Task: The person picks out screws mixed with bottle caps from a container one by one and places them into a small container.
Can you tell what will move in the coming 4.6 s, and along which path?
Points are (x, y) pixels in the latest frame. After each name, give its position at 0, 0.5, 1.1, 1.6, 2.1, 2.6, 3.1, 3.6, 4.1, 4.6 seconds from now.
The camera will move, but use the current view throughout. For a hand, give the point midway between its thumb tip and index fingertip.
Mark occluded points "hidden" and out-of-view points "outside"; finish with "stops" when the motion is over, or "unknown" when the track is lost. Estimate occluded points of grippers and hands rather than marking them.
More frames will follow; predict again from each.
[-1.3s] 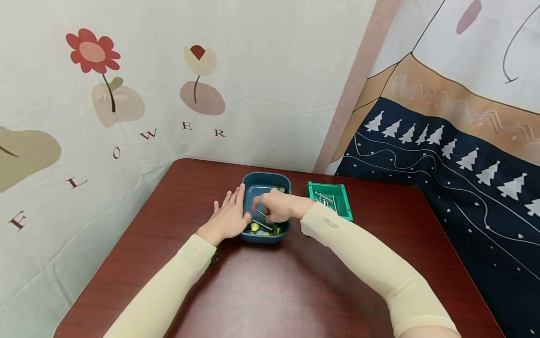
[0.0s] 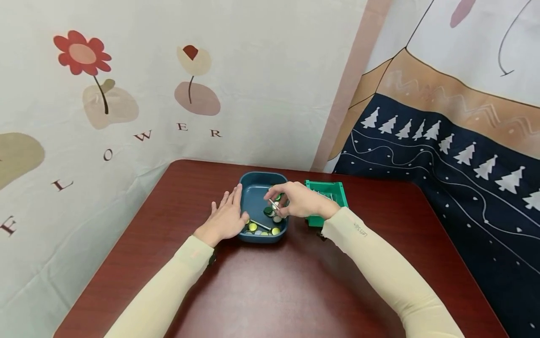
long silver screw: (274, 204) (291, 200) (311, 192) (317, 195) hidden hidden hidden hidden hidden hidden
right hand: (263, 208) (280, 203) (301, 194) (311, 195) (307, 192) (297, 191) (285, 196) (273, 201) (262, 206) (252, 213)

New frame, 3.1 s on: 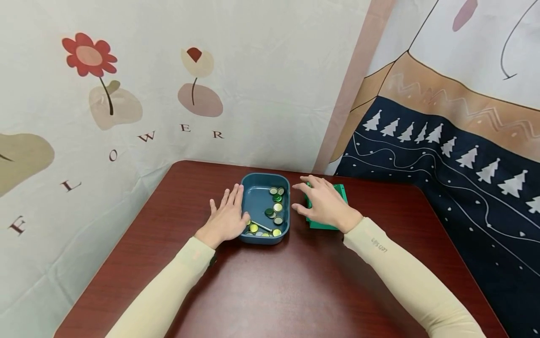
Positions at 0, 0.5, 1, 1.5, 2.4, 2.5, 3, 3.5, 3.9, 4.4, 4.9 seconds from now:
long silver screw: (262, 226) (262, 226) (262, 226) (262, 226) (258, 223) (258, 223) (260, 223) (262, 220) (262, 216) (267, 212) (268, 209)
right hand: (286, 197) (274, 202) (263, 207) (254, 214) (248, 225) (248, 224) (251, 224) (251, 224) (251, 219) (257, 214) (258, 213)

